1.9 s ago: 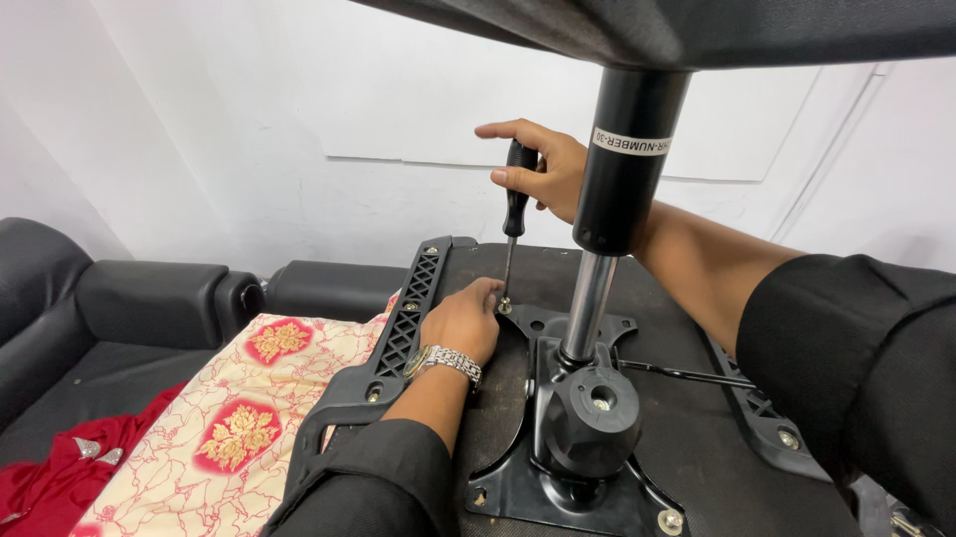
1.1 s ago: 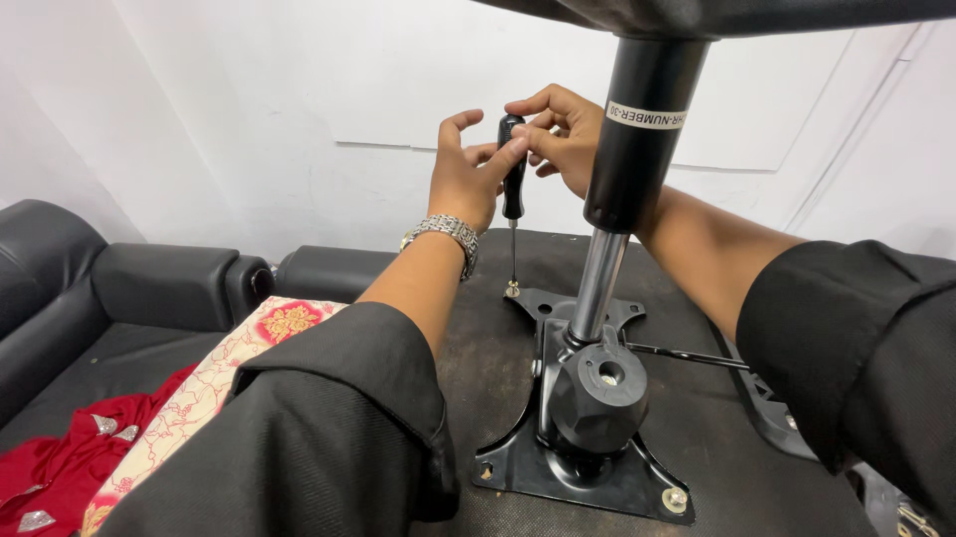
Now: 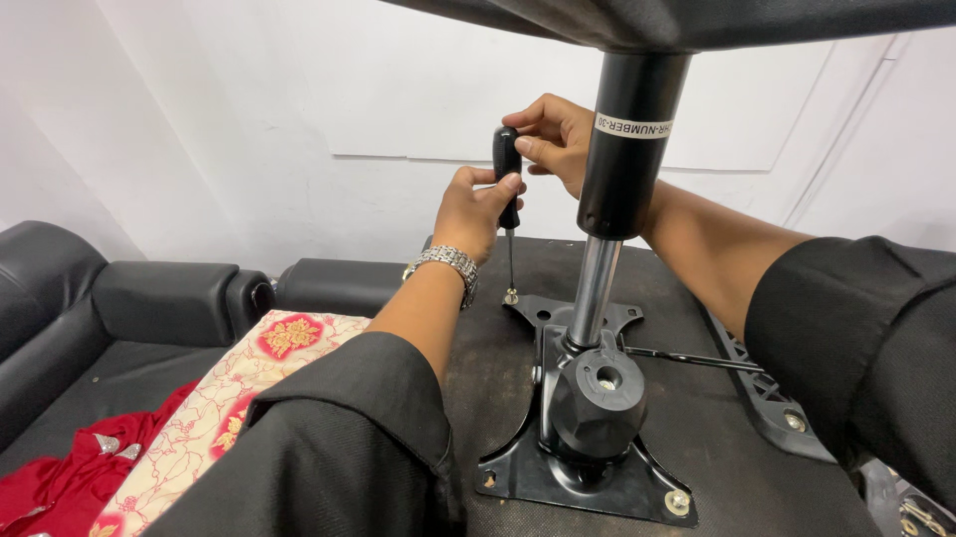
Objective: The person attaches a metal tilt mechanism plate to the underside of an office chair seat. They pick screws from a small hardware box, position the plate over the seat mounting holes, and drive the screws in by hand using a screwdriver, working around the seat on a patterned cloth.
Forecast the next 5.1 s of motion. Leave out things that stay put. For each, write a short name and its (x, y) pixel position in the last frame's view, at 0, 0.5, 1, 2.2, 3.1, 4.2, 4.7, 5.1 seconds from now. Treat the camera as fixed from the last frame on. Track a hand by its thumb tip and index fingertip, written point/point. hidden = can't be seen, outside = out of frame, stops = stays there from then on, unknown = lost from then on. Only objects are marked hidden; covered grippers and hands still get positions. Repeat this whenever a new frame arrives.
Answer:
left hand: (517, 171)/(503, 175) (512, 178)/(505, 184) (510, 176)/(495, 173) (515, 192)/(510, 194) (513, 182)/(508, 198) (515, 189)/(511, 204) (514, 194)/(510, 209) (525, 203)/(511, 211)
right hand: (515, 131)/(503, 123) (516, 137)/(510, 126) (508, 153)/(515, 126) (519, 134)/(497, 116) (514, 137)/(511, 129) (508, 135)/(487, 127) (517, 132)/(496, 121) (515, 133)/(513, 126)

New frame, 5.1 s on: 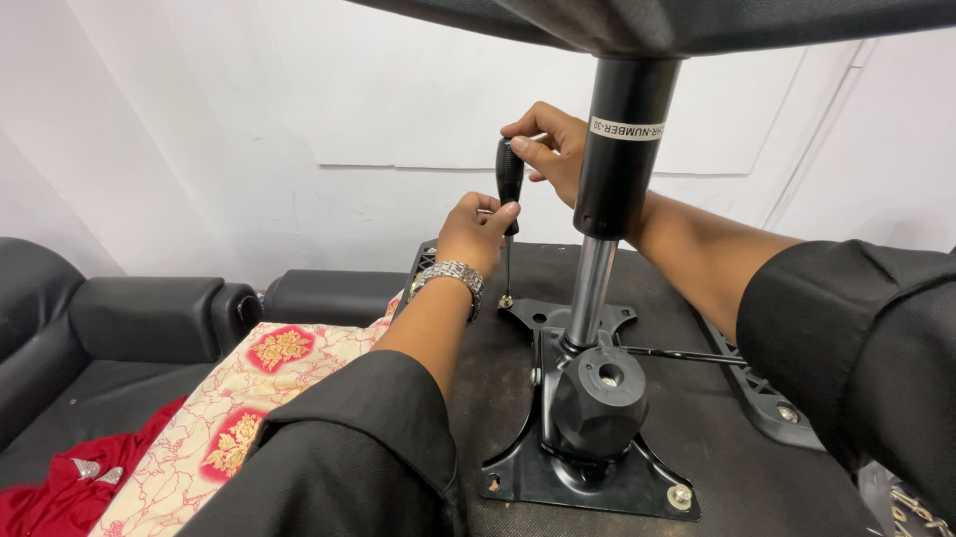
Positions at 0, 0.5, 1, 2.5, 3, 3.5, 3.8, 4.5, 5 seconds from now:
left hand: (517, 207)/(503, 216) (510, 204)/(504, 212) (507, 208)/(497, 211) (506, 212)/(500, 220) (505, 210)/(503, 222) (504, 208)/(508, 218) (511, 217)/(501, 216) (512, 213)/(508, 214) (513, 233)/(499, 222)
right hand: (507, 140)/(505, 133) (512, 141)/(510, 124) (503, 154)/(490, 135) (498, 158)/(484, 134) (505, 151)/(502, 139) (512, 147)/(499, 132) (511, 143)/(508, 137) (507, 152)/(500, 137) (511, 163)/(508, 132)

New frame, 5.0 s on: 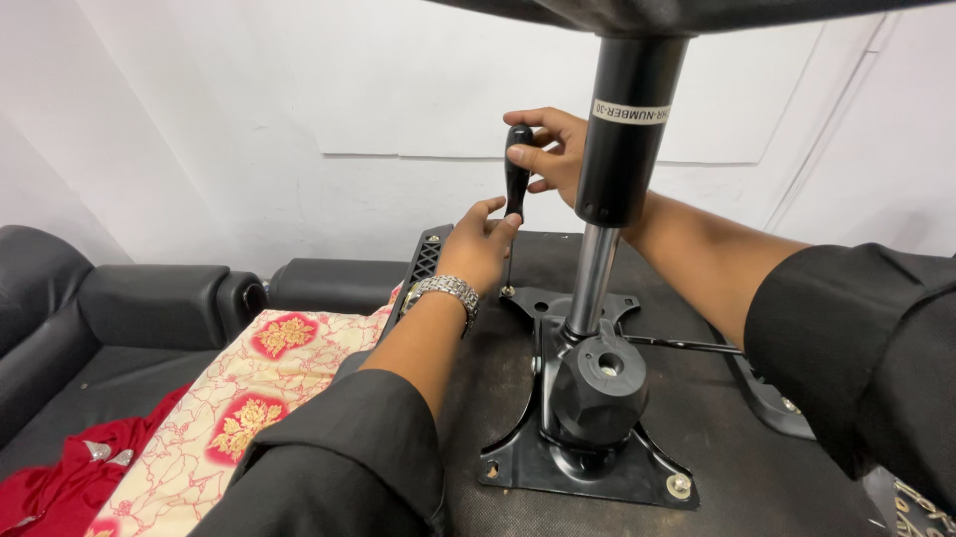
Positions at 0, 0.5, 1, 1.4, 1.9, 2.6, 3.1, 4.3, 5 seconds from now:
black-handled screwdriver: (514, 197) (750, 248) (744, 475) (742, 439) (727, 443) stops
brass screw with washer: hidden hidden hidden hidden hidden hidden hidden (616, 523) (578, 513)
left hand: (516, 222)/(503, 210) (492, 364)/(486, 344) (487, 463)/(454, 404) (643, 518)/(616, 499) (670, 467)/(642, 459) (664, 471)/(652, 464) (671, 477)/(642, 425) outside/(599, 532) (454, 473)/(458, 437)
right hand: (513, 149)/(511, 118) (826, 217)/(860, 218) outside/(770, 482) outside/(758, 463) outside (845, 517)/(826, 495) (824, 514)/(817, 505) (639, 535)/(613, 520) outside

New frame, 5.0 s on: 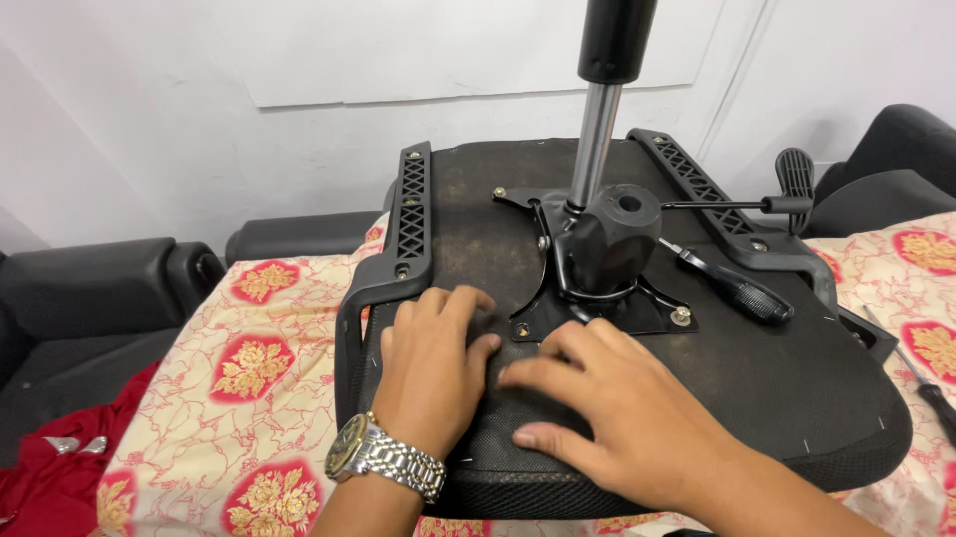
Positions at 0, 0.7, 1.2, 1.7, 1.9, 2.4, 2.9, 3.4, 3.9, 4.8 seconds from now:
brass screw with washer: (615, 347) (582, 354) (559, 345) (566, 338) (568, 345) (539, 330) (536, 321) (549, 315) stops
left hand: (495, 341)/(491, 311) (512, 333)/(506, 306) (529, 302)/(520, 310) (544, 305)/(516, 314) (543, 302)/(521, 314) (543, 297)/(523, 310) (543, 295)/(526, 307) stops
right hand: (524, 436)/(515, 382) (587, 367)/(588, 339) (562, 357)/(560, 319) (568, 361)/(570, 315) (572, 361)/(576, 336) (554, 326)/(560, 326) (534, 309)/(561, 322) (545, 301)/(565, 327) (546, 305)/(555, 336) (547, 300)/(559, 333)

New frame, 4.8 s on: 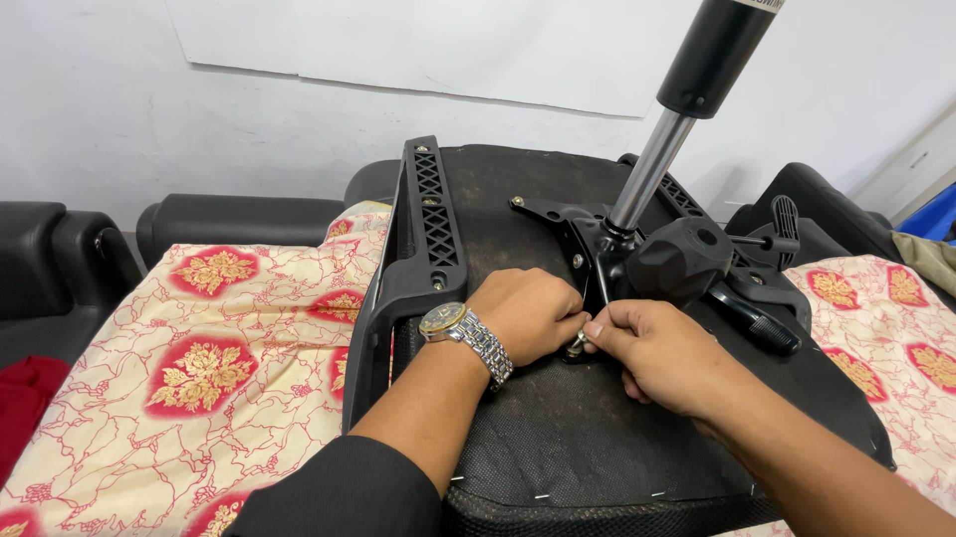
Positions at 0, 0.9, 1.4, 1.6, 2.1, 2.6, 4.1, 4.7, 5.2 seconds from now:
right hand: (585, 325)/(593, 359) (574, 334)/(595, 353) (580, 331)/(591, 362) (584, 336)/(598, 367) (584, 335)/(584, 363) (591, 333)/(597, 364) (615, 323)/(605, 319) (586, 362)/(580, 345) (591, 369)/(600, 358)

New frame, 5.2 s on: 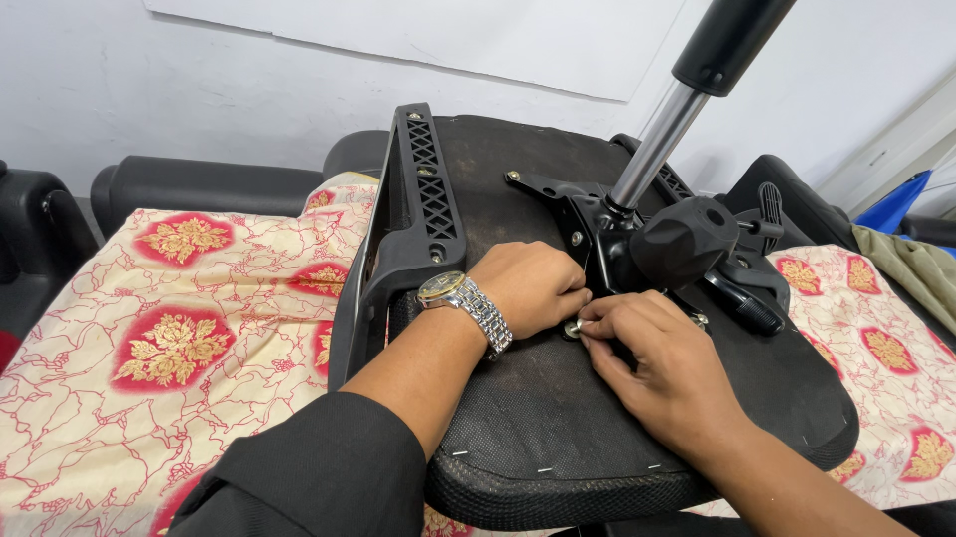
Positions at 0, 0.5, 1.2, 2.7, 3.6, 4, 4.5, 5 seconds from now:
black tilt mechanism plate with gas lift: (644, 260) (643, 259) (641, 263) (623, 264) (611, 268) (614, 276) (622, 270) (628, 269)
brass screw with washer: (575, 327) (583, 320) (590, 321) (583, 327) (579, 338) (561, 351) (561, 332) (561, 328)
left hand: (584, 297)/(565, 305) (581, 299)/(565, 304) (575, 302)/(561, 307) (574, 302)/(527, 303) (581, 285)/(548, 299) (579, 286)/(544, 290) (578, 280)/(556, 298) (580, 280)/(554, 303)
right hand: (589, 345)/(599, 335) (578, 336)/(597, 308) (590, 334)/(591, 301) (609, 329)/(590, 320) (604, 338)/(593, 337) (582, 353)/(567, 346) (583, 326)/(564, 328) (575, 321)/(566, 328)

